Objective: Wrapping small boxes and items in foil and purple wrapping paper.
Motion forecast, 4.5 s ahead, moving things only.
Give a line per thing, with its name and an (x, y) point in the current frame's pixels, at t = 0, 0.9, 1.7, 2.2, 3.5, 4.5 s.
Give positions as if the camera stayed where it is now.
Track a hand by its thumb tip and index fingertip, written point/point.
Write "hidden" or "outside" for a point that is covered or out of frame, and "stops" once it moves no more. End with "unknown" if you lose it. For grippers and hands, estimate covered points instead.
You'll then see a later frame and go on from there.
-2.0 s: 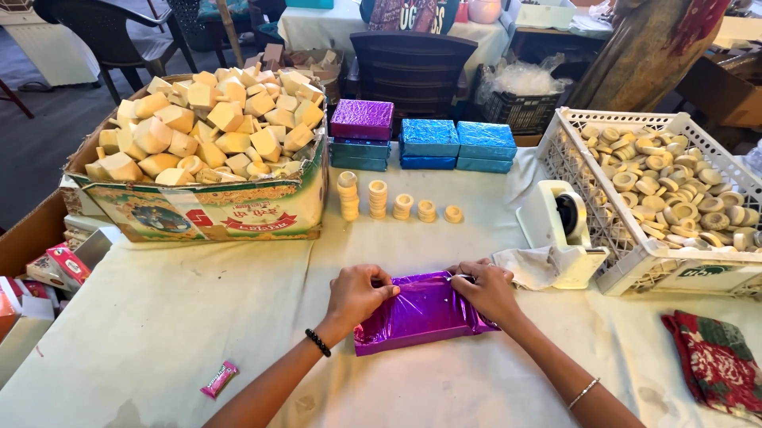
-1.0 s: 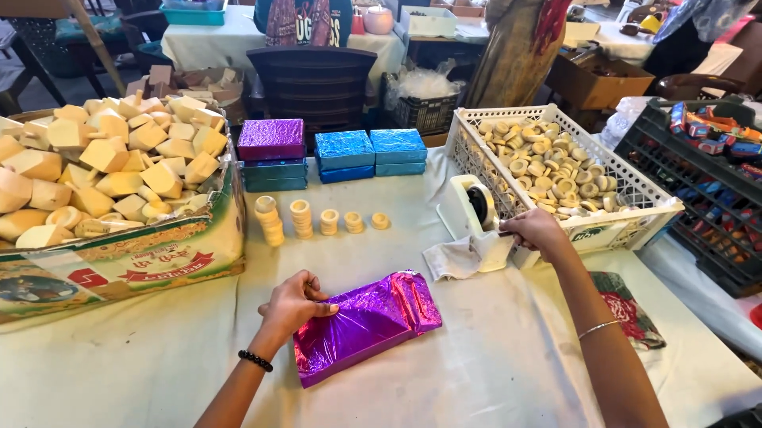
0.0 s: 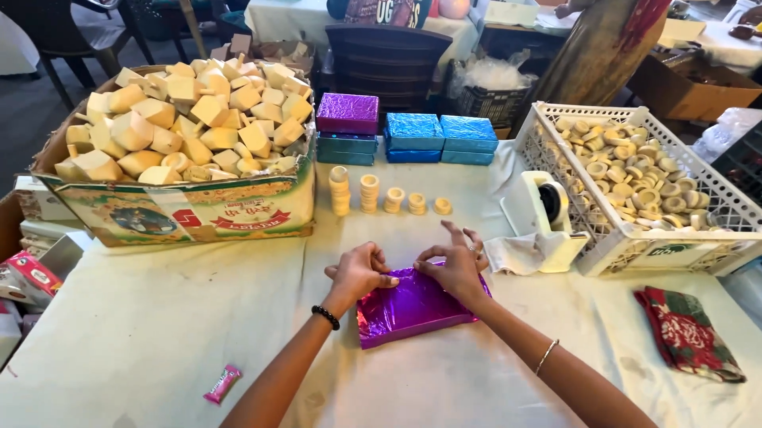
box wrapped in purple foil: (419, 306) (428, 302) (420, 292) (419, 303) (416, 294) (405, 291)
left hand: (395, 283)/(381, 264) (401, 286)/(384, 267) (413, 280)/(416, 270) (417, 306)/(437, 295) (385, 312)/(390, 260) (370, 321)/(347, 286)
right hand: (416, 273)/(422, 264) (461, 217)/(455, 223) (462, 287)/(464, 284) (458, 281)/(468, 267) (432, 262)/(447, 241) (425, 257)/(440, 234)

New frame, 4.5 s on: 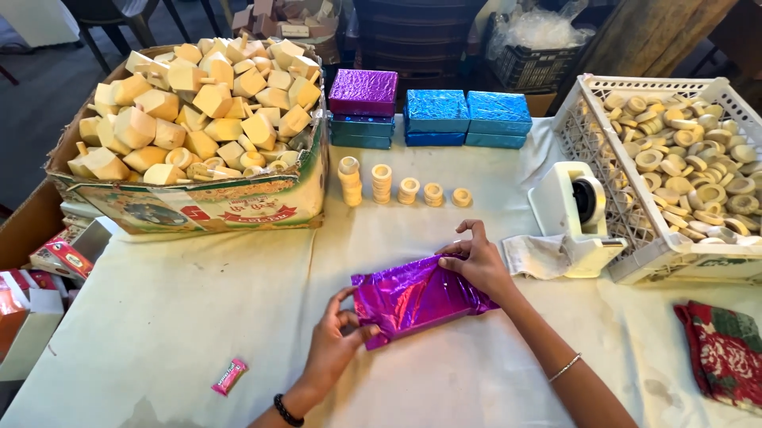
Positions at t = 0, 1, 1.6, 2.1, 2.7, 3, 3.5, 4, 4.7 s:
box wrapped in purple foil: (419, 297) (424, 300) (430, 299) (420, 300) (414, 298) (419, 302) (422, 303) (424, 305) (434, 311)
left hand: (379, 330)/(358, 289) (372, 283)/(364, 261) (401, 286)/(397, 266) (396, 282)/(392, 265) (391, 283)/(387, 265) (390, 287)/(388, 269) (389, 290)/(387, 274) (390, 342)/(393, 265) (407, 289)/(383, 265)
right hand: (442, 260)/(460, 235) (449, 270)/(472, 242) (452, 266)/(469, 234) (427, 276)/(428, 271) (416, 270)/(420, 262) (416, 254)/(432, 244) (415, 256)/(422, 255) (446, 272)/(444, 263) (467, 297)/(462, 290)

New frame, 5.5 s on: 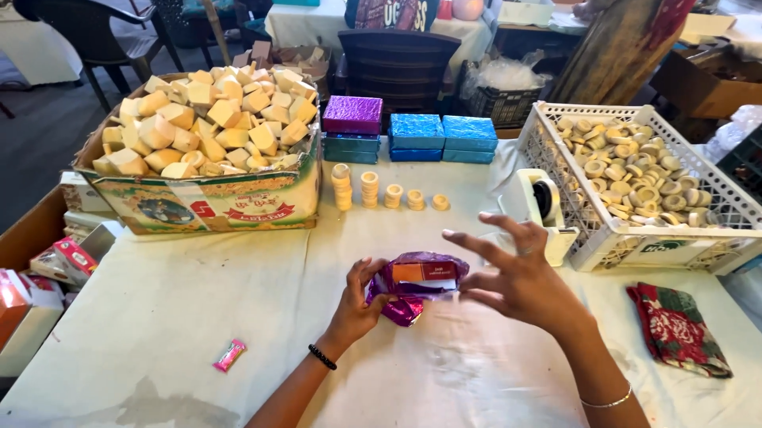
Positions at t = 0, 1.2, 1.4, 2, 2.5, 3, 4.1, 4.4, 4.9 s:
box wrapped in purple foil: (414, 283) (421, 279) (418, 291) (403, 289) (414, 291) (409, 296) (416, 277) (409, 273) (407, 260)
left hand: (392, 297)/(368, 258) (396, 292)/(385, 258) (408, 304)/(406, 259) (397, 304)/(408, 274) (391, 302)/(397, 269) (391, 306)/(399, 269) (405, 257)/(402, 250) (384, 238)/(386, 223) (425, 310)/(423, 270)
right hand: (460, 298)/(450, 266) (470, 263)/(458, 249) (452, 286)/(420, 272) (427, 298)/(391, 289) (442, 302)/(426, 287) (434, 291)/(421, 275) (427, 256)/(427, 246) (424, 252)/(424, 247) (438, 242)/(433, 241)

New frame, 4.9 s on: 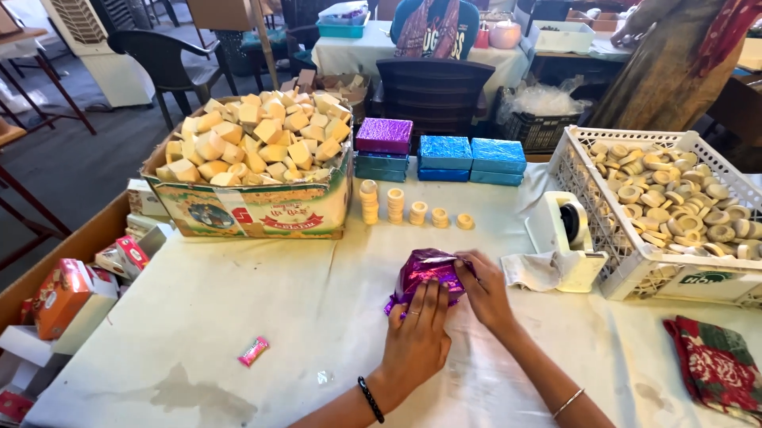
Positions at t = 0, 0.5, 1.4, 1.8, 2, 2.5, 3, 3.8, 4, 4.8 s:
left hand: (443, 330)/(442, 289) (450, 307)/(453, 266) (455, 254)/(445, 238) (448, 232)/(449, 227) (464, 213)/(456, 207) (424, 215)/(396, 206) (408, 243)/(393, 242) (428, 243)/(424, 238) (427, 242)/(423, 239) (412, 253)/(407, 252)
right hand: (459, 262)/(455, 262) (481, 281)/(467, 270) (472, 288)/(465, 263) (453, 252)/(444, 243) (453, 250)/(444, 244) (448, 248)/(440, 241) (444, 248)/(439, 236) (447, 245)/(437, 226) (441, 248)/(434, 233) (439, 251)/(435, 237)

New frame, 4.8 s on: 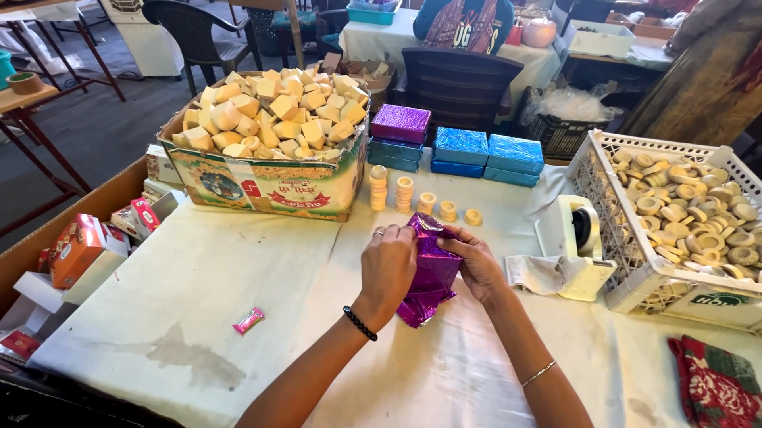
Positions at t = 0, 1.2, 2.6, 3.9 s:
left hand: (413, 240)/(408, 238) (425, 225)/(426, 219) (432, 252)/(430, 234) (432, 258)/(430, 243)
right hand: (442, 241)/(439, 228) (455, 235)/(457, 225) (466, 245)/(458, 234) (557, 262)/(554, 267)

